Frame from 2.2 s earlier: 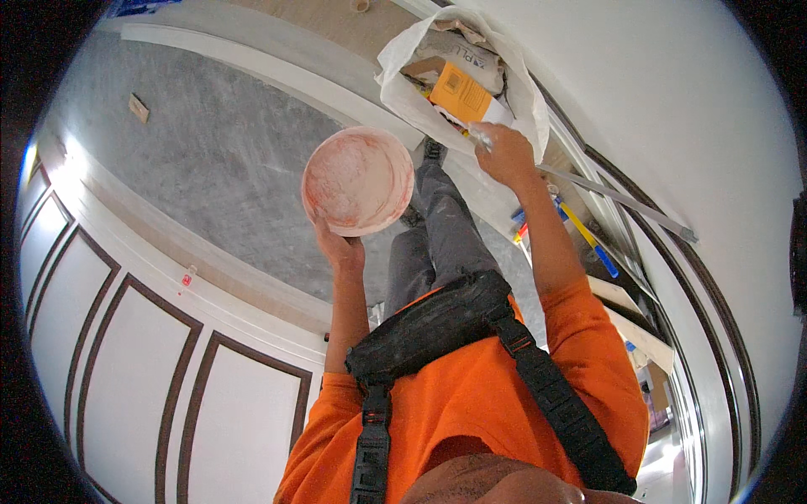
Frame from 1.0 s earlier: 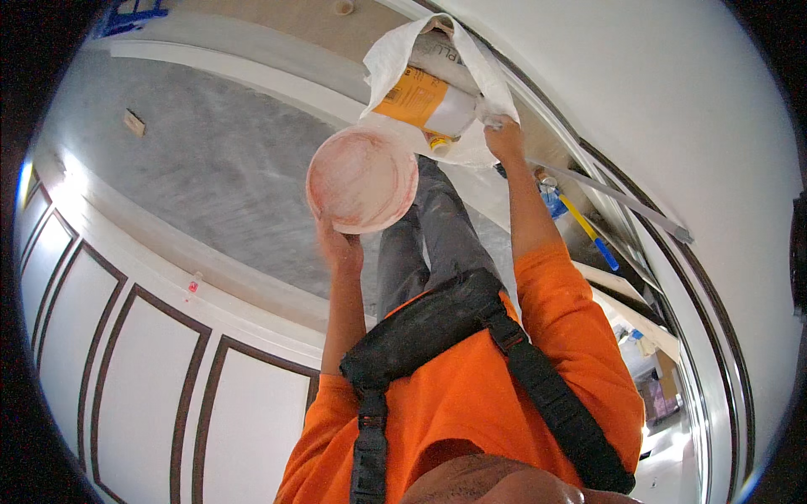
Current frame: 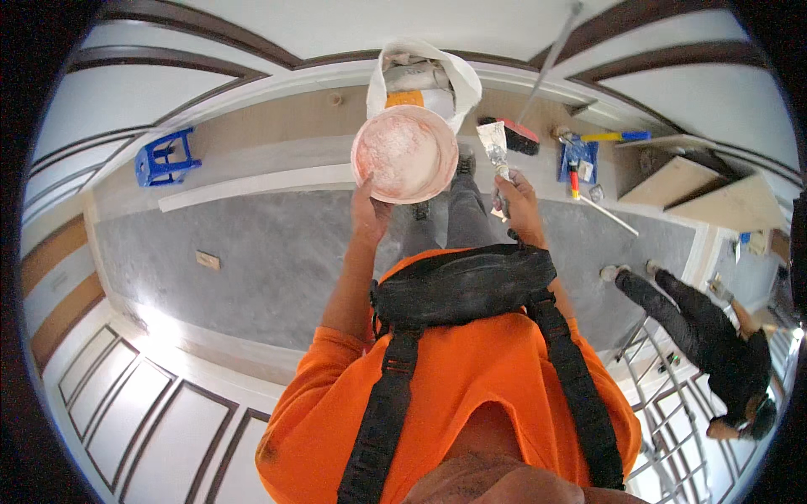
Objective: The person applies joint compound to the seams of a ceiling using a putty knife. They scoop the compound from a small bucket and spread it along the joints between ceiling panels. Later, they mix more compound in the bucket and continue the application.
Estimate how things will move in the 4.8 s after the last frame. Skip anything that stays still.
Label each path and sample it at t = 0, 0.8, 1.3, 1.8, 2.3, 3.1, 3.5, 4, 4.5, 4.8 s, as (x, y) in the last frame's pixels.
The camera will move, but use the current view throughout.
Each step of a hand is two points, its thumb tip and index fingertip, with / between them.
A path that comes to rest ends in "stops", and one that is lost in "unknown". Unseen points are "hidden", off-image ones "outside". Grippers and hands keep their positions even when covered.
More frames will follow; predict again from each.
small pink bucket: (405, 154) (386, 208) (423, 183) (467, 164) (484, 163) (501, 154) stops
narrow putty knife with handle: (498, 161) (558, 250) (549, 245) (532, 257) (506, 233) (492, 171) (464, 203) (478, 192) (469, 183) (400, 167)
wide metal scraper blade: (584, 170) (584, 170) (584, 170) (584, 170) hidden hidden hidden (590, 180) (538, 175) (482, 167)
left hand: (368, 177)/(375, 169) (370, 213)/(377, 211) (407, 187)/(401, 190) (454, 162)/(439, 164) (481, 159)/(466, 155) (499, 176)/(497, 184) (474, 211)/(466, 215) (486, 199)/(484, 209) (478, 190)/(475, 197) (402, 176)/(407, 176)
right hand: (497, 176)/(494, 174) (551, 260)/(557, 261) (541, 258)/(544, 262) (520, 258)/(514, 266) (496, 232)/(495, 238) (533, 182)/(533, 184) (575, 166)/(580, 161) (584, 180)/(593, 179) (546, 185)/(544, 183) (494, 176)/(494, 173)

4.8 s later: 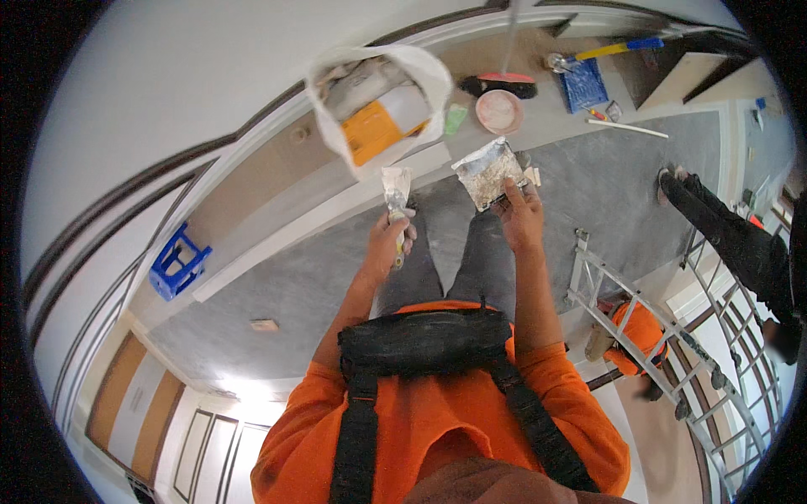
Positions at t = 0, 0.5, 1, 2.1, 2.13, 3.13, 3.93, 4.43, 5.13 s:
narrow putty knife with handle: (398, 208) (347, 224) (380, 219) (349, 107) (351, 105) (368, 101) (375, 97) (375, 87) (359, 96)
wide metal scraper blade: (490, 174) (365, 236) (527, 195) (339, 115) (340, 115) (386, 92) (381, 95) (380, 86) (407, 112)
left hand: (405, 219)/(411, 214) (361, 240)/(367, 239) (391, 227)/(394, 227) (343, 130)/(347, 129) (345, 127)/(350, 125) (368, 118)/(365, 114) (368, 114)/(366, 117) (366, 109)/(369, 109) (357, 106)/(355, 110)
right hand: (507, 180)/(506, 171) (404, 230)/(398, 213) (529, 192)/(533, 175) (339, 145)/(345, 127) (338, 144)/(344, 125) (375, 113)/(383, 112) (374, 129)/(384, 113) (377, 116)/(387, 101) (408, 128)/(417, 128)

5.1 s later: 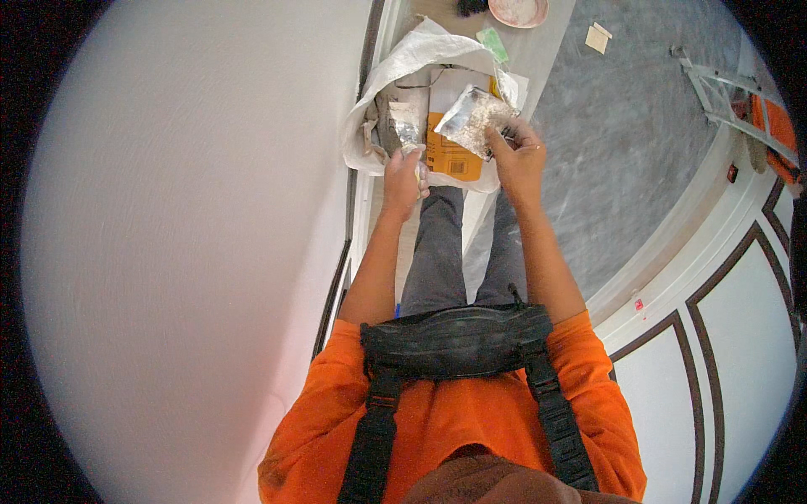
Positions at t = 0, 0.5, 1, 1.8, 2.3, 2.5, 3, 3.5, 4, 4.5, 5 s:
narrow putty knife with handle: (409, 139) (420, 145) (426, 140) (411, 137) (409, 141) (407, 139) (408, 136) (412, 135) (409, 130) (410, 127) (409, 123)
wide metal scraper blade: (475, 122) (450, 138) (461, 133) (417, 115) (408, 111) (401, 110) (407, 108) (419, 108) (423, 91) (418, 123) (417, 122)
left hand: (419, 150)/(420, 152) (432, 162)/(434, 158) (434, 158)/(428, 154) (426, 146)/(418, 140) (433, 154)/(412, 141) (435, 154)/(415, 137) (428, 151)/(419, 139) (428, 151)/(424, 147) (421, 143)/(423, 149) (402, 134)/(421, 143) (421, 140)/(424, 147)
right hand: (489, 129)/(495, 117) (467, 156)/(469, 144) (472, 141)/(473, 134) (431, 143)/(429, 121) (426, 147)/(422, 126) (421, 146)/(416, 127) (426, 147)/(423, 128) (431, 140)/(428, 123) (444, 114)/(439, 96) (437, 150)/(424, 126) (431, 146)/(423, 126)

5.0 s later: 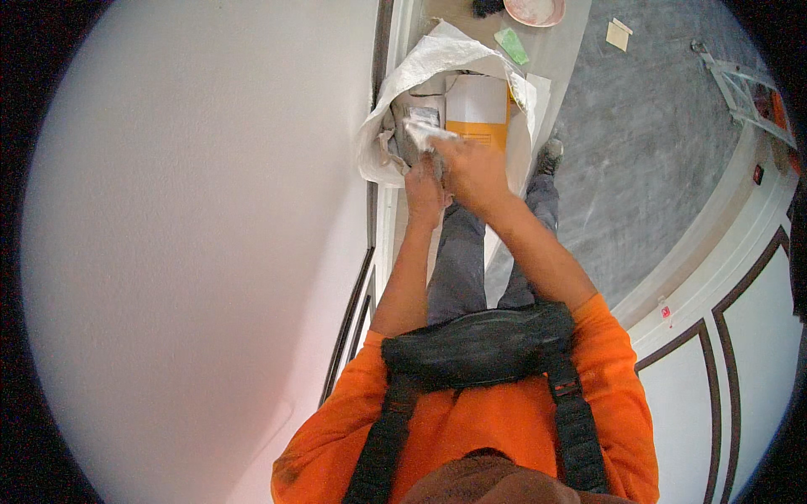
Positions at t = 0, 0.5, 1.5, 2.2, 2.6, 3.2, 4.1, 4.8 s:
narrow putty knife with handle: (425, 134) (422, 124) (429, 147) (425, 149) (427, 148) (411, 139) (424, 151) (422, 165)
left hand: (437, 152)/(442, 158) (435, 156)/(436, 158) (445, 164)/(427, 157) (447, 167)/(418, 155) (450, 171)/(427, 159) (424, 158)/(420, 154) (435, 166)/(430, 157) (431, 166)/(431, 158)

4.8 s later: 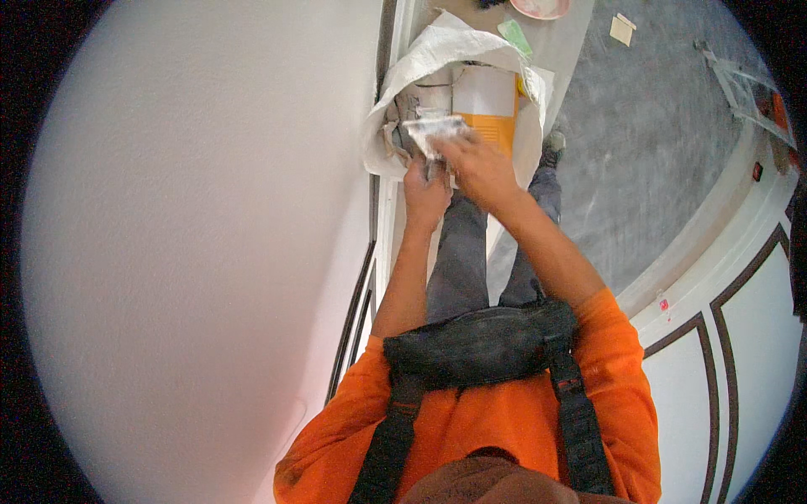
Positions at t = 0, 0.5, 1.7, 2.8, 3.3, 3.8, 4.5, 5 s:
narrow putty knife with handle: (430, 159) (427, 155) (430, 145) (426, 162) (431, 159) (414, 152) (415, 151) (420, 169)
wide metal scraper blade: (436, 134) (429, 130) (488, 134) (422, 138) (433, 130) (451, 125) (465, 146) (436, 145)
left hand: (440, 160)/(440, 151) (443, 166)/(438, 155) (437, 159)/(420, 145) (440, 171)/(434, 161) (441, 173)/(433, 159) (419, 170)/(426, 168) (421, 177)/(399, 160) (428, 187)/(410, 171)
right hand: (449, 157)/(435, 138) (445, 162)/(431, 136) (502, 150)/(498, 124) (441, 171)/(427, 145) (447, 166)/(436, 140) (482, 150)/(473, 124) (506, 152)/(488, 132) (477, 148)/(451, 132)

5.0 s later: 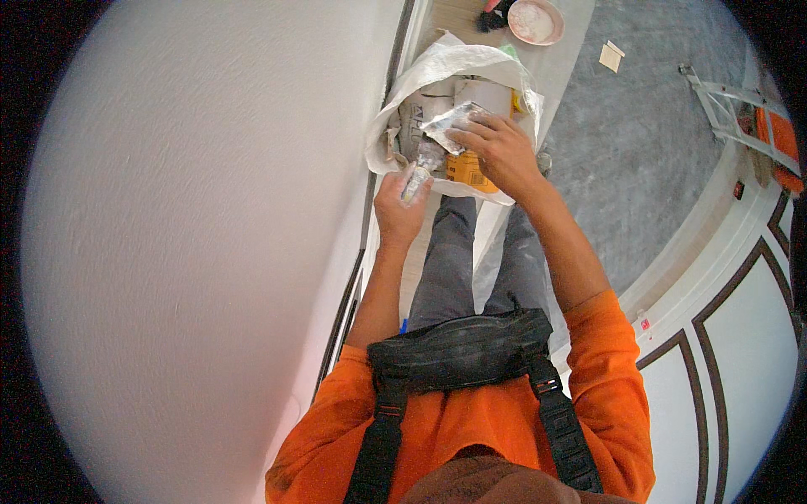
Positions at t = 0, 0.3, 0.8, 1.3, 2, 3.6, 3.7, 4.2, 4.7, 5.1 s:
narrow putty knife with handle: (422, 166) (416, 165) (406, 190) (470, 254) (544, 214) (592, 60) (575, 35) (604, 0) (579, 12) (553, 11)
wide metal scraper blade: (454, 126) (450, 132) (477, 125) (630, 170) (676, 149) outside stops
left hand: (429, 183)/(413, 168) (422, 181)/(404, 168) (413, 205)/(404, 203) (479, 256)/(482, 255) (551, 222)/(555, 232) (605, 68)/(593, 65) (590, 44)/(579, 44) (529, 40)/(523, 50) (525, 42)/(519, 47) (546, 40)/(522, 33)
right hand: (478, 146)/(455, 131) (472, 149)/(453, 135) (490, 141)/(488, 126) (669, 198)/(661, 178) (690, 158)/(686, 156) outside (593, 8)/(583, 8) (607, 11)/(603, 16) (591, 20)/(587, 14) (567, 16)/(562, 9)

